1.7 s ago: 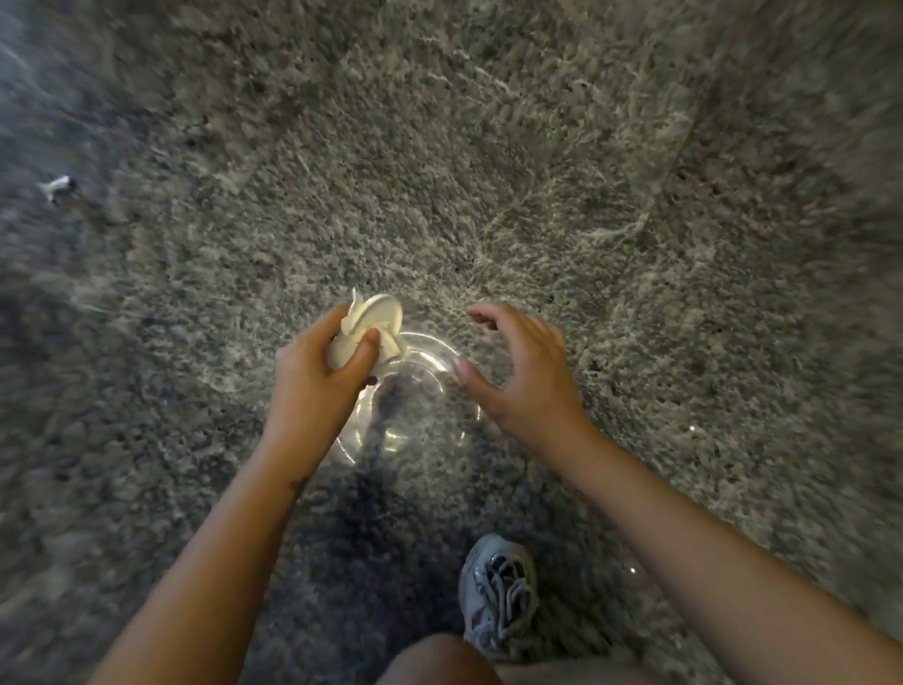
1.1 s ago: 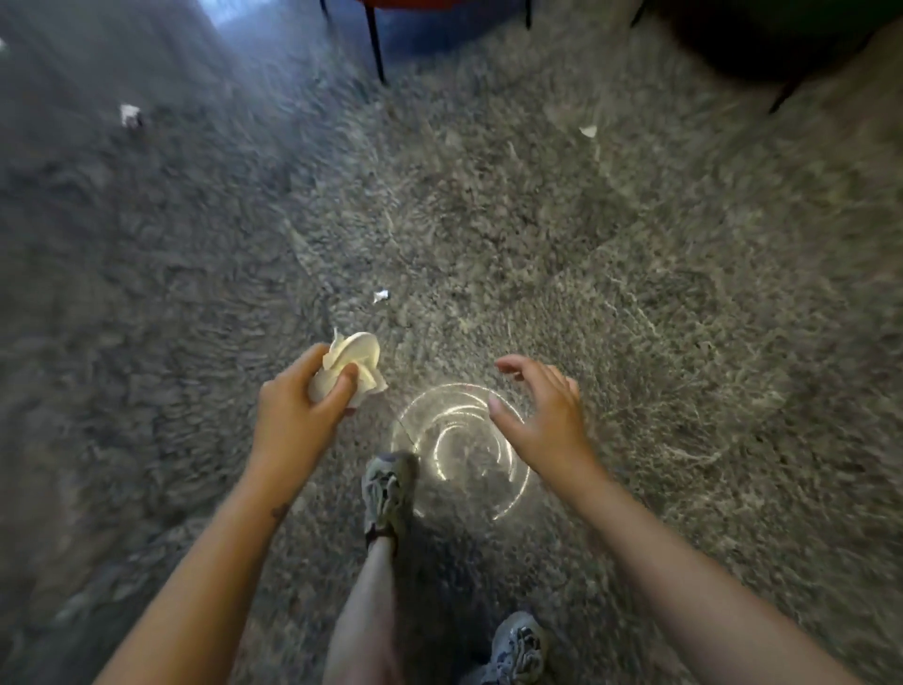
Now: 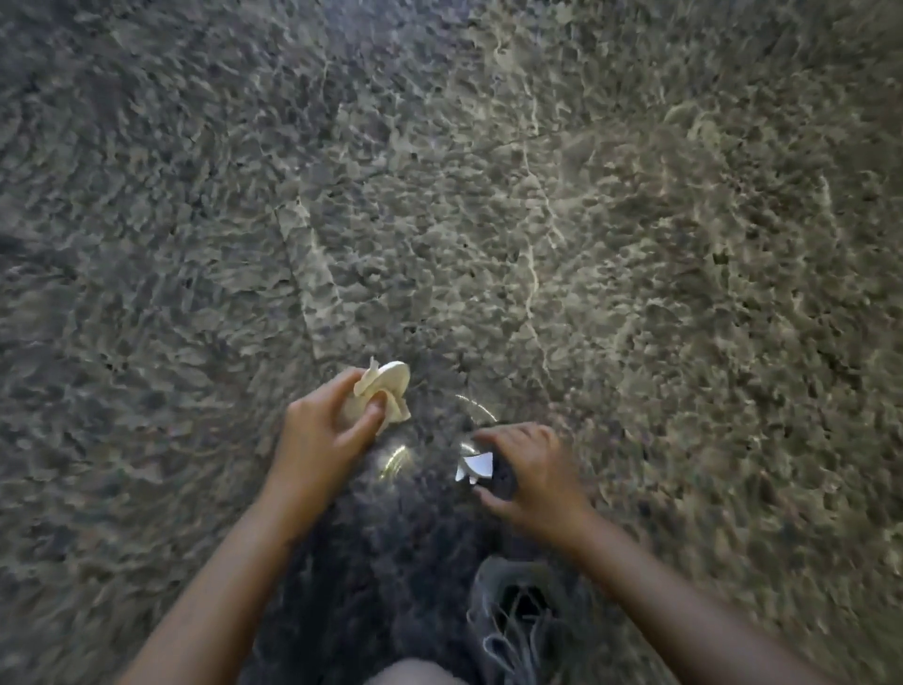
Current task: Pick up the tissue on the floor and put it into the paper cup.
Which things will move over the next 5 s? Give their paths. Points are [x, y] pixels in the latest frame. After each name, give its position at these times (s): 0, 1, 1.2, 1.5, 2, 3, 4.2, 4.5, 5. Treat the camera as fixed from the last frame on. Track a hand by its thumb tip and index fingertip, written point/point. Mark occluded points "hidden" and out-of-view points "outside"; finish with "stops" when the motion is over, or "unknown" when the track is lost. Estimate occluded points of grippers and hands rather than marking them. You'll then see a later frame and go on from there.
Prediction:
crushed paper cup with round base showing: [385, 386] [442, 361] [443, 364] [418, 343] hidden hidden outside outside outside
flat white tissue: [367, 407] [416, 387] [418, 392] [388, 368] hidden hidden outside outside outside
small crumpled white tissue: [474, 466] [461, 382] [457, 392] [430, 368] hidden hidden outside outside outside
left hand: [382, 403]/[388, 386] [457, 377]/[452, 370] [464, 391]/[455, 377] [423, 368]/[417, 349] unknown
right hand: [475, 491]/[472, 444] [431, 383]/[466, 366] [439, 384]/[476, 362] [431, 387]/[464, 335] unknown

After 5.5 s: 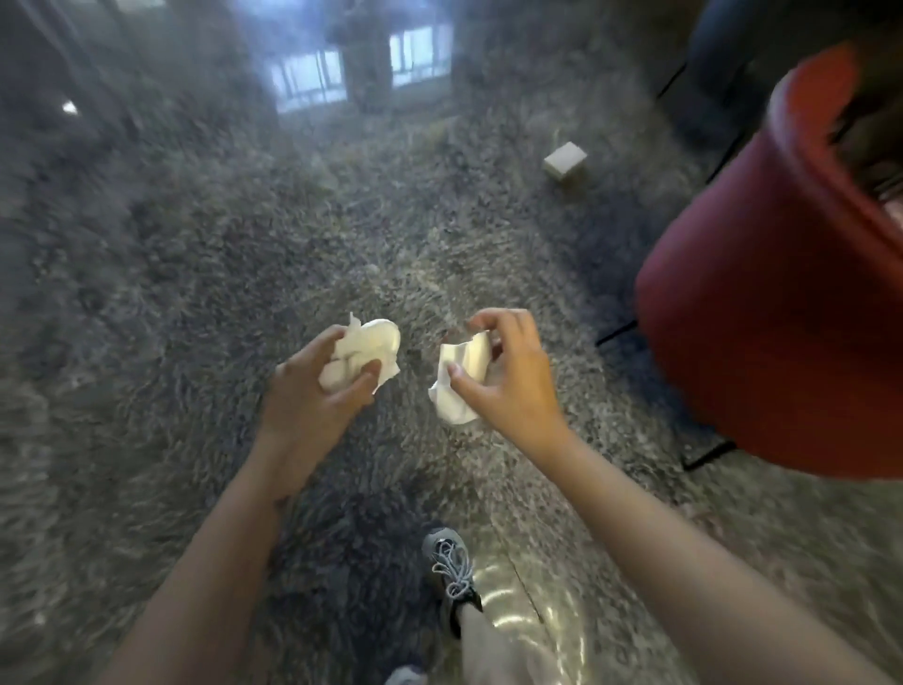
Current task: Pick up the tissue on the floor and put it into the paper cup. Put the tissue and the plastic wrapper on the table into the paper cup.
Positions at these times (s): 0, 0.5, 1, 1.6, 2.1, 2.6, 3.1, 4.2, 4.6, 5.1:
crushed paper cup with round base showing: [371, 342] hidden hidden outside outside outside outside outside stops
flat white tissue: [339, 371] hidden hidden outside outside outside outside outside stops
flattened white paper cup: [460, 379] outside hidden outside outside outside outside outside stops
left hand: [383, 365]/[368, 338] outside unknown
right hand: [446, 364]/[467, 326] outside unknown

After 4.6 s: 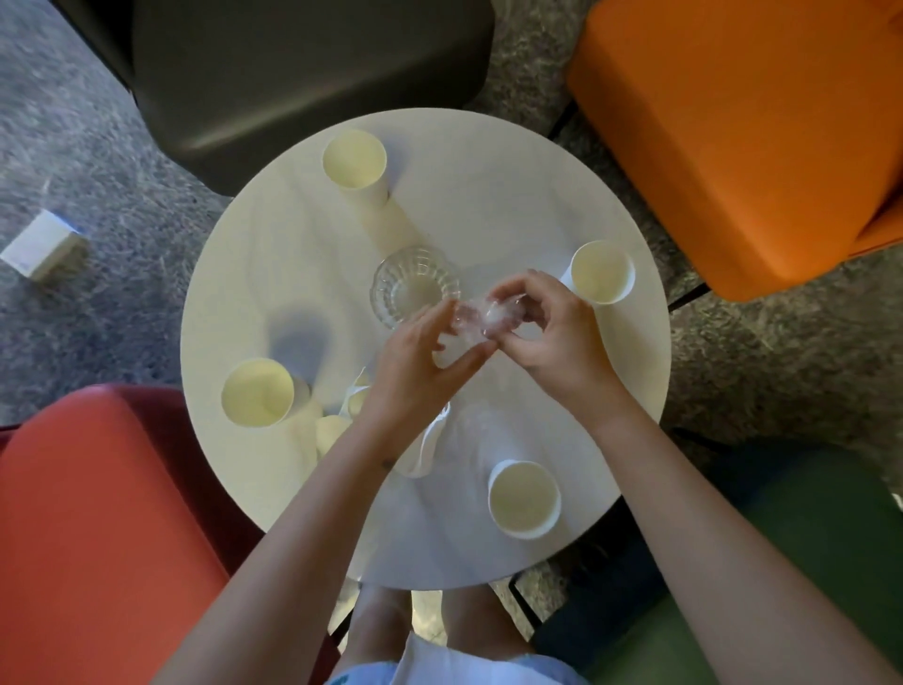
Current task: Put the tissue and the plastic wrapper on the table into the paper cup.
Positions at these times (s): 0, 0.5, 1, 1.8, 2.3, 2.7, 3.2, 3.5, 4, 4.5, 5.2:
clear plastic wrapper: [488, 318] [450, 306] [381, 378] [212, 334] [230, 361] [254, 366] [261, 379] hidden hidden hidden hidden
brown-stained twisted tissue: [424, 382] [424, 382] [424, 382] [424, 382] [424, 382] [424, 382] [424, 382] [424, 378] [425, 371] [299, 331] [270, 264]
white paper cup: [261, 393] [261, 393] [261, 393] [261, 393] [261, 393] [261, 393] [254, 379] [263, 376] [296, 355] [319, 337] [288, 264]
left hand: [489, 339]/[481, 320] [445, 319]/[434, 326] [364, 371]/[358, 379] [200, 330]/[184, 324] [223, 373]/[197, 359] [243, 396]/[237, 386] [221, 399]/[234, 360] [262, 415]/[247, 335] [306, 387]/[278, 310] [325, 372]/[303, 286] [305, 294]/[263, 210]
right hand: [482, 328]/[486, 304] [446, 384]/[448, 381] [404, 364]/[412, 361] [227, 354]/[227, 342] [250, 374]/[253, 366] [266, 406]/[269, 364] [242, 397]/[281, 398] [280, 379]/[269, 365] [419, 379]/[420, 358] [294, 339]/[298, 344] [347, 232]/[397, 187]

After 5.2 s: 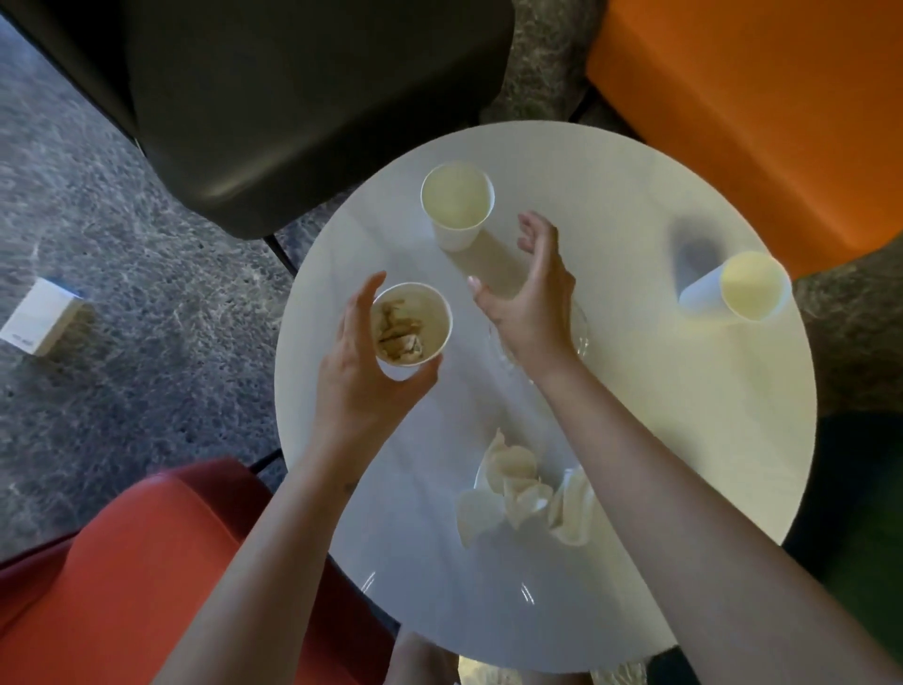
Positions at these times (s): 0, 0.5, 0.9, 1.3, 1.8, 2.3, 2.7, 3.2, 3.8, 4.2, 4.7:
brown-stained twisted tissue: [399, 333] [364, 260] [398, 235] [496, 294] [628, 322] [750, 325] [726, 371] [686, 436] [745, 463] [735, 463] [707, 440]
white paper cup: [409, 326] [360, 242] [408, 216] [515, 281] [658, 314] [785, 319] [757, 370] [708, 437] [768, 463] [751, 463] [726, 446]
white paper cup: [457, 202] [441, 215] [462, 272] [541, 324] hidden hidden hidden hidden hidden hidden hidden
white paper cup: [742, 288] [742, 288] [742, 288] [742, 288] [737, 287] [717, 351] hidden hidden hidden hidden hidden
white paper cup: [717, 550] [717, 550] [717, 550] [717, 550] [717, 550] [717, 550] [717, 550] [718, 554] [738, 486] hidden hidden
left hand: [439, 360]/[381, 272] [407, 279]/[334, 209] [442, 257]/[363, 182] [530, 324]/[479, 249] [668, 352]/[602, 251] [779, 357]/[727, 256] [760, 403]/[723, 318] [723, 463]/[685, 384] [797, 497]/[739, 399] [777, 511]/[789, 415] [783, 493]/[756, 384]
right hand: [468, 280]/[517, 221] [424, 252]/[465, 193] [425, 304]/[462, 244] [468, 332]/[521, 271] [685, 311]/[778, 239] [679, 375]/[760, 285] [719, 431]/[795, 341] [688, 589]/[710, 488] [683, 503]/[723, 443] [696, 480]/[742, 420] [749, 486]/[791, 439]

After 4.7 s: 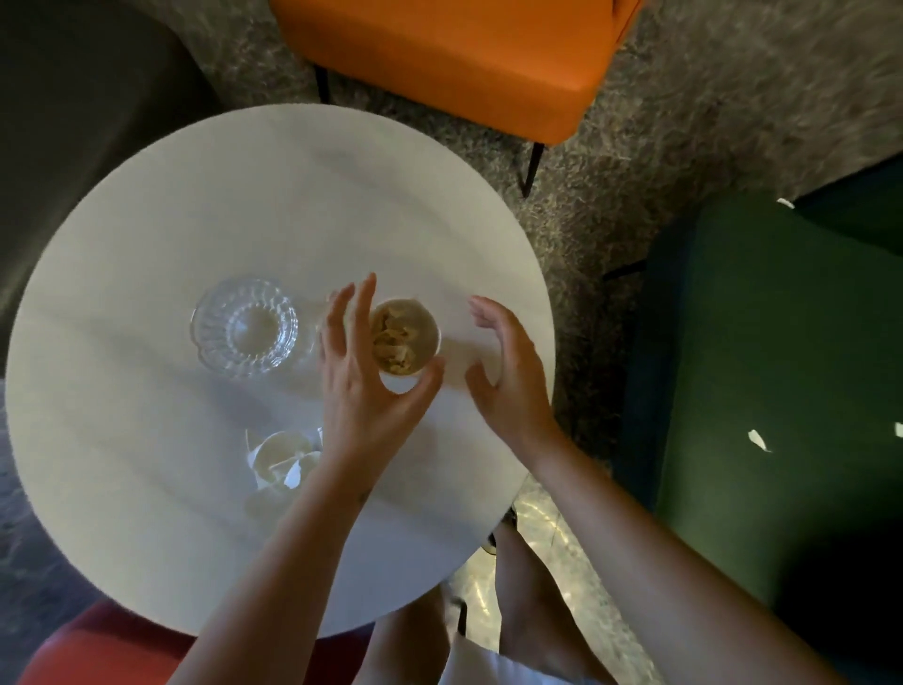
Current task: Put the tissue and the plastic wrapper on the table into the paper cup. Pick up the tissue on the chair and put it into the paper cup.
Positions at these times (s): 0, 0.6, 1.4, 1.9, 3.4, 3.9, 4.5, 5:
small white tissue scrap: [758, 439] [758, 439] [758, 439] [758, 439] [763, 351] [460, 300] hidden hidden
small white tissue scrap: [899, 429] [899, 429] [899, 429] [899, 429] [779, 339] [469, 292] hidden hidden
left hand: [444, 354]/[373, 275] outside [874, 427]/[884, 387] [764, 454]/[758, 426] [777, 349]/[794, 350] [409, 332]/[407, 295] [352, 384]/[335, 340] [197, 459]/[166, 419]
right hand: [465, 358]/[473, 299] outside outside [899, 433]/[902, 424] [787, 351]/[803, 341] [466, 287]/[480, 286] [403, 319]/[410, 309] [242, 395]/[219, 373]

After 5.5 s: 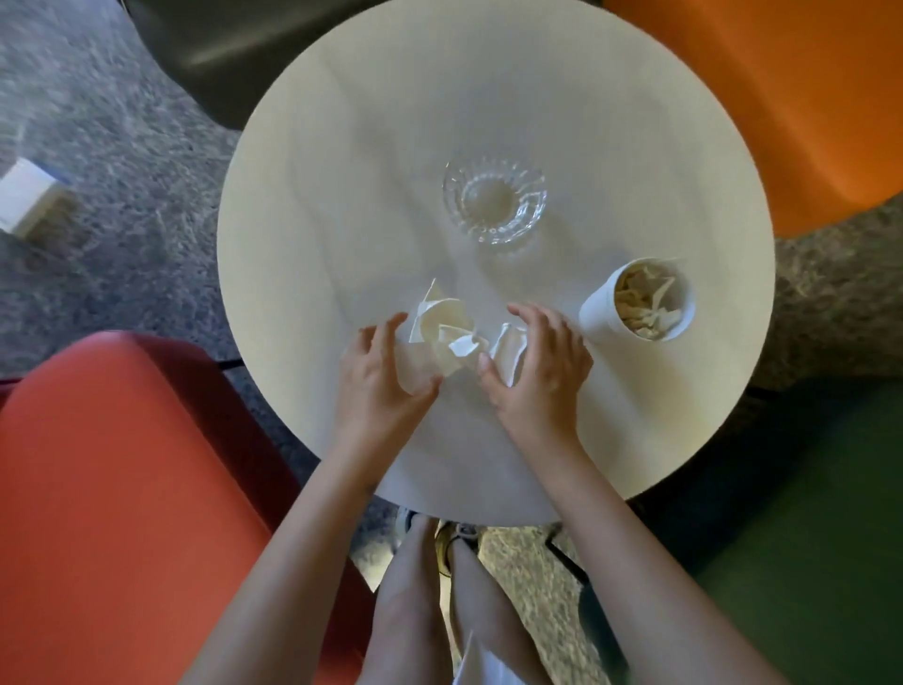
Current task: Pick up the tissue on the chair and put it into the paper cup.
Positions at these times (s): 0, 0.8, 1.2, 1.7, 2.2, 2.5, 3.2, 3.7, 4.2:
flat white tissue: [418, 364] [405, 398] [397, 369] [419, 346] [468, 287] [666, 286] [617, 304] [626, 293] [631, 295]
small crumpled white tissue: [463, 343] [452, 369] [437, 342] [441, 345] hidden hidden hidden hidden hidden
left hand: [438, 374]/[405, 311] [393, 384]/[394, 389] [376, 361]/[378, 357] [442, 338]/[434, 332] [491, 296]/[482, 287] [641, 284]/[640, 236] [634, 333]/[629, 264] [640, 325]/[622, 243] [443, 313]/[424, 267]
right hand: [483, 348]/[509, 311] [448, 376]/[457, 349] [417, 357]/[441, 340] [410, 360]/[433, 318] [467, 298]/[490, 292] [666, 280]/[705, 274] [648, 293]/[649, 297] [642, 293]/[659, 278] [451, 325]/[452, 288]

